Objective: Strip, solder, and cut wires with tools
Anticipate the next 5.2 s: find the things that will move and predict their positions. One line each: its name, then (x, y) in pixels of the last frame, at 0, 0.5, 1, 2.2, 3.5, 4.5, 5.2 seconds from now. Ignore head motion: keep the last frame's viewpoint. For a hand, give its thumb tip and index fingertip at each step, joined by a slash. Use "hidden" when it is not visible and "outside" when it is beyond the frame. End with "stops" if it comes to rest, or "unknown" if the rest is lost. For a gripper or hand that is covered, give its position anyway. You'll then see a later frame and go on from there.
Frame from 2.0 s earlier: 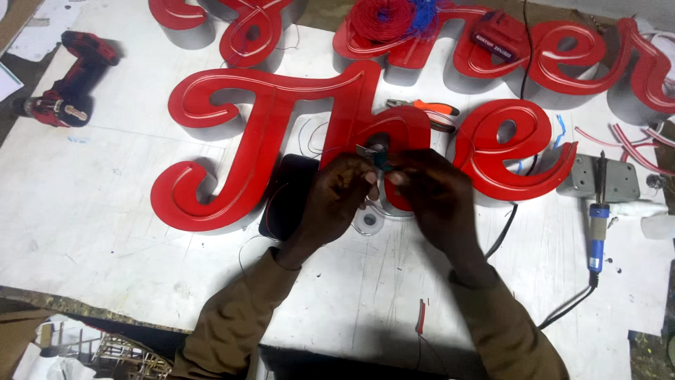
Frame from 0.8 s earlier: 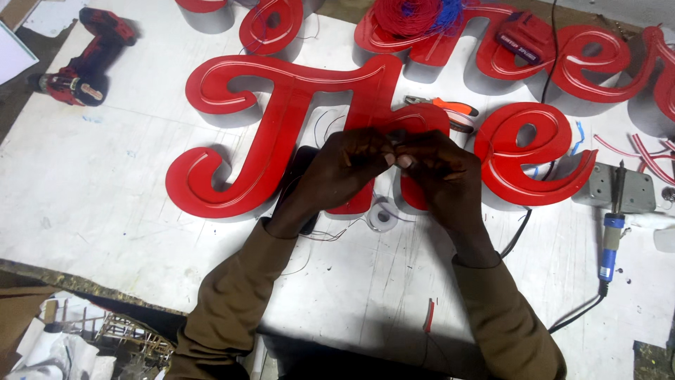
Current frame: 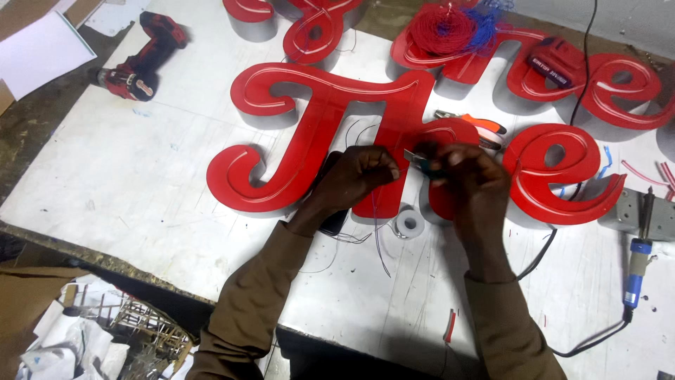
teal utility knife: (424, 164) (429, 161) (454, 169) (454, 169) hidden hidden hidden
orange-handled pliers: (472, 125) (472, 125) (472, 125) (510, 116) (509, 141) (508, 152) (511, 150)
thin red and blue wires: (388, 187) (405, 176) (405, 154) (457, 129) (487, 164) (490, 174) (488, 175)
left hand: (398, 170)/(400, 175) (403, 174)/(408, 177) (406, 149)/(410, 151) (450, 127)/(454, 122) (488, 159)/(489, 158) (487, 166)/(488, 160) (491, 162)/(495, 158)
right hand: (451, 155)/(450, 160) (412, 178)/(415, 170) (492, 122)/(483, 105) (465, 127)/(486, 109) (475, 148)/(490, 113) (484, 165)/(488, 137) (483, 170)/(487, 130)

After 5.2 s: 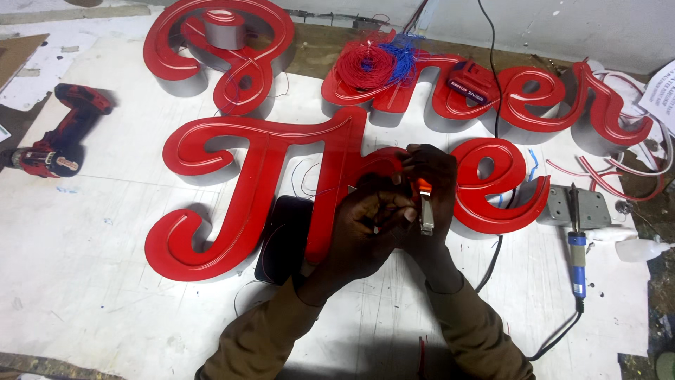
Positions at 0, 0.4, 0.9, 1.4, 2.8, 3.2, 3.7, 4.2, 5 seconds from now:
orange-handled pliers: (424, 198) (418, 198) (415, 198) (408, 201) (427, 206) (416, 219) (415, 219) (413, 214) (443, 183)
thin red and blue wires: (415, 216) (407, 214) (394, 210) (382, 206) (388, 219) (392, 232) (390, 229) (384, 224) (391, 187)
left hand: (414, 204)/(417, 200) (409, 199)/(409, 196) (407, 205)/(405, 205) (398, 202)/(400, 207) (400, 221)/(399, 222) (399, 235)/(405, 237) (399, 236)/(407, 234) (402, 227)/(402, 230) (382, 187)/(379, 190)
right hand: (407, 215)/(408, 171) (401, 213)/(400, 172) (390, 217)/(395, 176) (382, 214)/(392, 174) (386, 186)/(403, 177) (376, 200)/(391, 188) (404, 186)/(393, 186) (385, 229)/(393, 199) (404, 186)/(402, 189)

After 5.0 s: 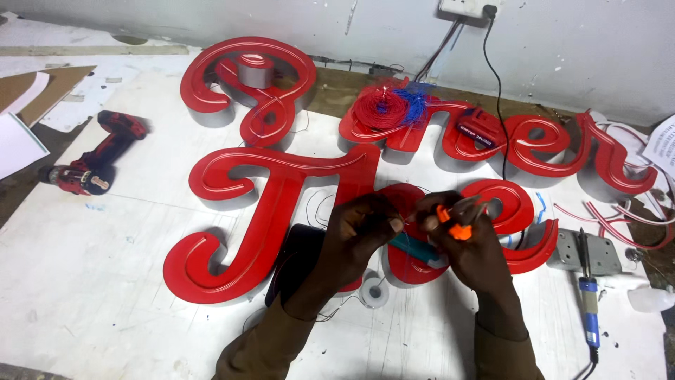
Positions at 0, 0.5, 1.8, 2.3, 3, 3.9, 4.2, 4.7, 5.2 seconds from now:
orange-handled pliers: (458, 220) (421, 234) (442, 211) (456, 205) (432, 217) (415, 227) (419, 225) (424, 225) (429, 230)
thin red and blue wires: (408, 221) (397, 219) (389, 196) (400, 184) (370, 196) (361, 195) (367, 200) (380, 207) (368, 214)
left hand: (401, 220)/(398, 223) (393, 216)/(394, 217) (357, 186)/(362, 184) (362, 184)/(342, 154) (378, 198)/(386, 203) (381, 203)/(386, 205) (389, 205)/(396, 212) (394, 210)/(398, 218) (393, 218)/(400, 234)
right hand: (420, 221)/(418, 223) (394, 243)/(401, 251) (417, 218)/(412, 217) (426, 207)/(423, 209) (407, 216)/(409, 224) (398, 225)/(407, 199) (400, 219)/(413, 200) (415, 221)/(419, 205) (393, 218)/(411, 215)

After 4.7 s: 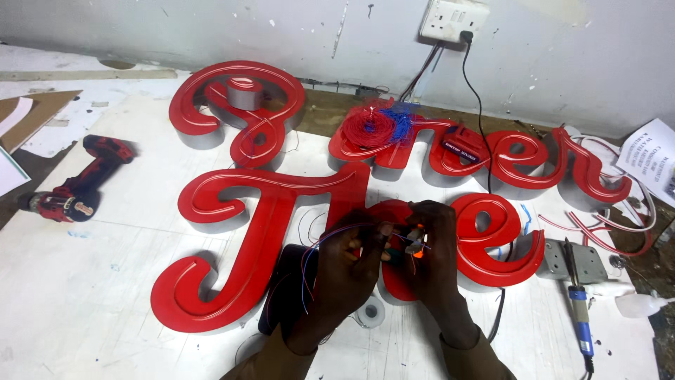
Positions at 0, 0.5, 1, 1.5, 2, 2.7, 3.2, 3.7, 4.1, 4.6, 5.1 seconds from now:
orange-handled pliers: (416, 241) (420, 246) (384, 253) (448, 278) (414, 254) (410, 245) (400, 251) (395, 252) (399, 250) (398, 249) (459, 240)
thin red and blue wires: (371, 225) (360, 232) (344, 228) (320, 203) (332, 212) (349, 229) (350, 230) (348, 232) (348, 234) (347, 234) (305, 203)
left hand: (386, 227)/(390, 235) (385, 235)/(392, 251) (368, 231)/(367, 240) (332, 202)/(341, 210) (341, 215)/(335, 219) (354, 220)/(357, 229) (367, 225)/(376, 239) (363, 226)/(374, 239) (372, 231)/(382, 231) (379, 230)/(387, 241) (339, 213)/(333, 208)
right hand: (407, 237)/(410, 221) (385, 235)/(402, 231) (358, 258)/(364, 243) (435, 271)/(440, 295) (387, 259)/(384, 247) (396, 228)/(430, 201) (382, 233)/(407, 222) (382, 226)/(395, 237) (388, 236)/(406, 226) (385, 232)/(399, 231) (415, 244)/(431, 224)

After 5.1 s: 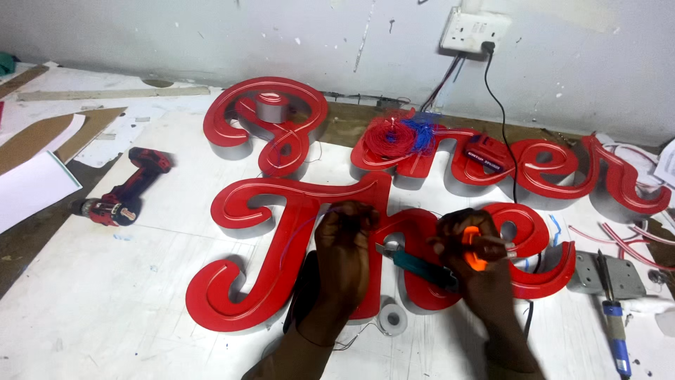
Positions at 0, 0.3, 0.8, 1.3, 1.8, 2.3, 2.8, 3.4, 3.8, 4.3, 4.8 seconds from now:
orange-handled pliers: (482, 248) (519, 229) (456, 260) (422, 255) (414, 251) (413, 253) (412, 252) (407, 254) (460, 236) (455, 240) (441, 228)
thin red and blue wires: (329, 210) (343, 229) (367, 257) (374, 239) (366, 224) (368, 222) (365, 224) (359, 220) (349, 219) (351, 218) (354, 209)
left hand: (361, 220)/(356, 215) (372, 220)/(390, 220) (395, 239)/(407, 237) (396, 245)/(402, 252) (379, 225)/(374, 228) (386, 233)/(398, 231) (392, 226)/(399, 235) (387, 227)/(382, 234) (346, 208)/(341, 217) (372, 214)/(374, 227) (381, 213)/(392, 222)
right hand: (437, 251)/(453, 231) (486, 243)/(503, 212) (419, 262)/(414, 245) (400, 271)/(395, 255) (398, 272)/(395, 248) (391, 271)/(400, 257) (392, 259)/(397, 244) (382, 264)/(388, 244) (426, 236)/(435, 229) (440, 256)/(440, 236) (427, 231)/(436, 197)

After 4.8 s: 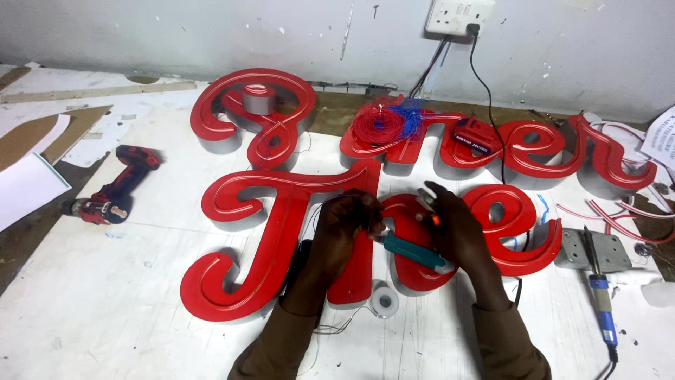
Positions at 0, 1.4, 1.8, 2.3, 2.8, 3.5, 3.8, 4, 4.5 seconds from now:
orange-handled pliers: (431, 213) (386, 188) stops
thin red and blue wires: (343, 197) (342, 193) (371, 213) (384, 227) (373, 233) (408, 248) (411, 247) (412, 244) (417, 243)
left hand: (369, 200)/(381, 209) (365, 193)/(368, 197) (379, 207)/(384, 211) (360, 197)/(371, 199) (335, 183)/(345, 182) (401, 260)/(403, 267) (406, 257)/(407, 265) (406, 251)/(416, 248) (412, 244)/(417, 240)
right hand: (418, 216)/(426, 182) (377, 197)/(370, 211) (386, 224)/(379, 232) (393, 239)/(389, 247) (389, 258)/(385, 267) (413, 253)/(407, 240) (412, 250)/(410, 248) (419, 244)/(418, 244) (424, 245)/(420, 243)

